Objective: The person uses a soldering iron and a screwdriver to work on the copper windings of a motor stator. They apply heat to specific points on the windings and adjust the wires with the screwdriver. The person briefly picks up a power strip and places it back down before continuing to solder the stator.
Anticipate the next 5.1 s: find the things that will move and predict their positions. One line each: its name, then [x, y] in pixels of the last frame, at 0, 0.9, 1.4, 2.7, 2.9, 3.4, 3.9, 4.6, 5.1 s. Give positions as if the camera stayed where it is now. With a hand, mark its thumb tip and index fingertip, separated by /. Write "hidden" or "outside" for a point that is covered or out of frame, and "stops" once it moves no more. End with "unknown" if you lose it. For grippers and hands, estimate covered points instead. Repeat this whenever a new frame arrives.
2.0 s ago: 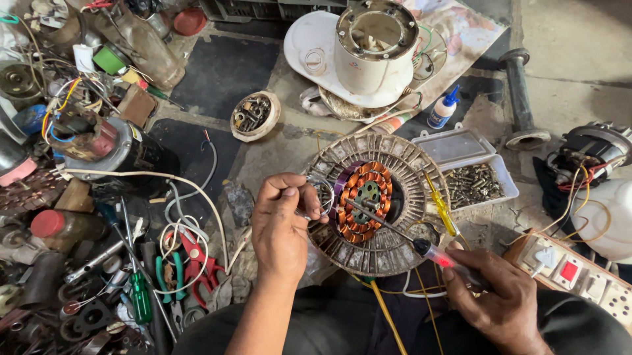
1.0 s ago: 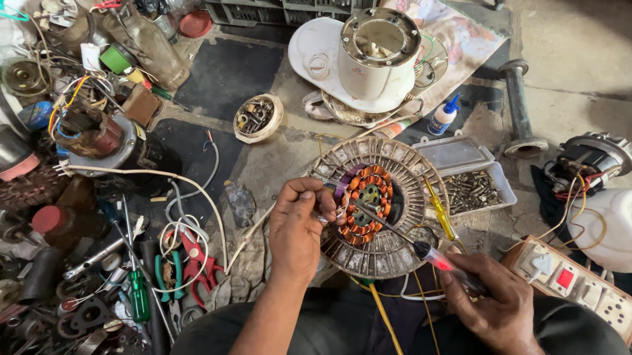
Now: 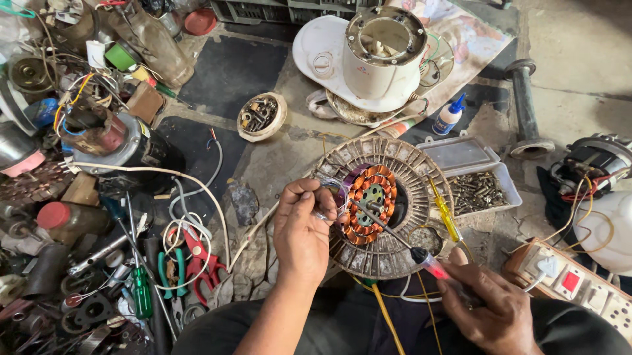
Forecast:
soldering iron: [423, 257] [428, 257] [428, 253] stops
coil of solder wire: [334, 197] [331, 195] [294, 183] [318, 186] [310, 184] [310, 183] [331, 188] [336, 185] [336, 186]
left hand: [308, 194]/[314, 185] [305, 192]/[311, 183] [281, 187]/[287, 178] [303, 184]/[317, 175] [306, 184]/[319, 170] [299, 180]/[302, 160] [313, 185]/[317, 166] [319, 186]/[325, 168] [319, 188]/[324, 168]
right hand: [443, 285]/[449, 266] [450, 283]/[456, 264] [451, 280]/[457, 260] [452, 273]/[460, 254] [453, 274]/[462, 253] [450, 272]/[459, 251] [450, 274]/[459, 254] [448, 274]/[454, 252] [450, 276]/[458, 256]

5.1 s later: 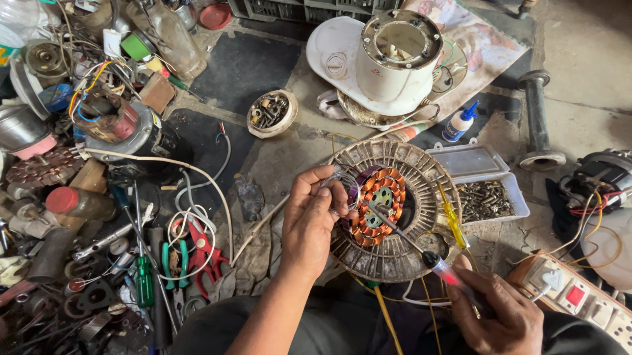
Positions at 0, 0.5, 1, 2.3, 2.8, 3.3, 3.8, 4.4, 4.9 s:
soldering iron: [433, 261] [428, 260] [430, 262] [428, 262] [450, 250] [453, 249] stops
coil of solder wire: [344, 190] [345, 191] [345, 191] [310, 180] hidden hidden hidden hidden hidden
left hand: [326, 191]/[333, 171] [328, 190]/[334, 171] [328, 190]/[334, 171] [292, 181]/[292, 162] [345, 207]/[351, 178] [353, 203]/[361, 194] [357, 203]/[366, 198] stops
right hand: [454, 288]/[463, 268] [448, 289]/[456, 268] [452, 290]/[458, 269] [448, 294]/[455, 273] [467, 284]/[475, 265] [469, 284]/[478, 263] [471, 284]/[479, 263] stops

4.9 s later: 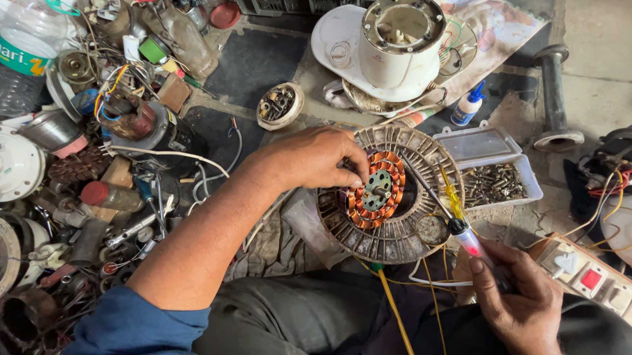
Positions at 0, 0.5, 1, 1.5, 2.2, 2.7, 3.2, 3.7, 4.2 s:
soldering iron: [459, 228] [450, 234] [436, 242] [447, 234] [494, 204] [473, 171] [463, 162] [444, 222] [446, 237]
coil of solder wire: hidden hidden hidden [325, 157] [340, 158] [395, 209] [372, 182] [327, 150] [332, 156]
left hand: [355, 188]/[361, 180] [349, 194]/[366, 177] [348, 187]/[366, 171] [301, 141]/[308, 133] [313, 145]/[325, 128] [382, 196]/[392, 177] [369, 181]/[380, 173] [314, 138]/[320, 126] [322, 143]/[330, 131]
right hand: [475, 263]/[486, 243] [470, 266]/[481, 246] [457, 268]/[466, 248] [468, 264]/[473, 247] [491, 236]/[481, 233] [422, 223]/[440, 211] [421, 216]/[435, 203] [465, 246]/[453, 247] [467, 249]/[450, 265]

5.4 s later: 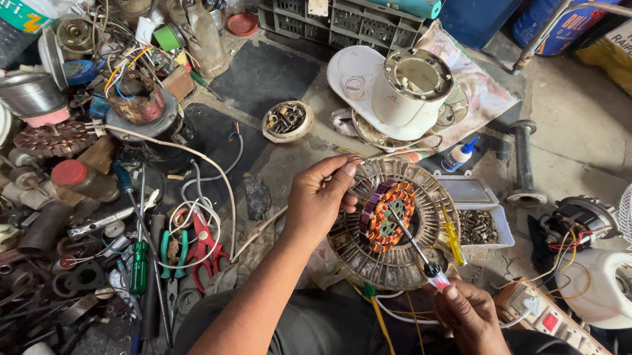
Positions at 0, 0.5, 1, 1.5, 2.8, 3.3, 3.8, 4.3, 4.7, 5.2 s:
soldering iron: [433, 271] [432, 251] [324, 254] [312, 249] [314, 245] [314, 237] [323, 238] [325, 239] stops
coil of solder wire: [359, 179] [303, 183] [334, 261] [324, 254] [322, 248] [318, 235] [325, 237] stops
yellow screwdriver: [452, 237] [452, 237] [452, 237] [476, 234] [476, 283] [390, 250] [384, 245] [383, 241] [384, 246] [381, 248]
left hand: [352, 167]/[359, 159] [314, 187]/[323, 176] [343, 270]/[351, 270] [334, 265]/[338, 268] [337, 259]/[340, 265] [335, 250]/[341, 244] [343, 250]/[347, 242] [347, 251]/[350, 243] stops
right hand: [453, 287]/[436, 296] [460, 287]/[424, 276] [403, 280]/[405, 269] [492, 261]/[496, 249] [504, 296]/[506, 314] [397, 276]/[392, 253] [392, 269]/[389, 248] [390, 267]/[388, 246] [385, 270]/[387, 250] [386, 276]/[386, 256]

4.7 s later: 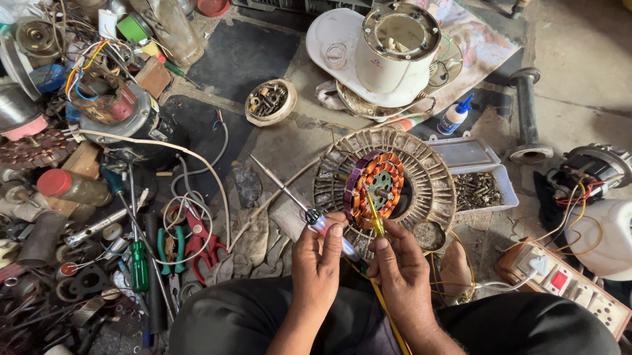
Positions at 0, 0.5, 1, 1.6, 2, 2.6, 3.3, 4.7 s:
yellow screwdriver: [376, 219] [374, 221] [377, 215] [372, 220] [377, 217] [370, 218] [379, 213] [405, 231]
right hand: [379, 243]/[381, 222] [381, 249]/[380, 229] [383, 241]/[383, 219] [380, 243]/[378, 224] [384, 243]/[379, 221] [375, 243]/[374, 222] [388, 238]/[384, 217] [419, 257]/[412, 236]

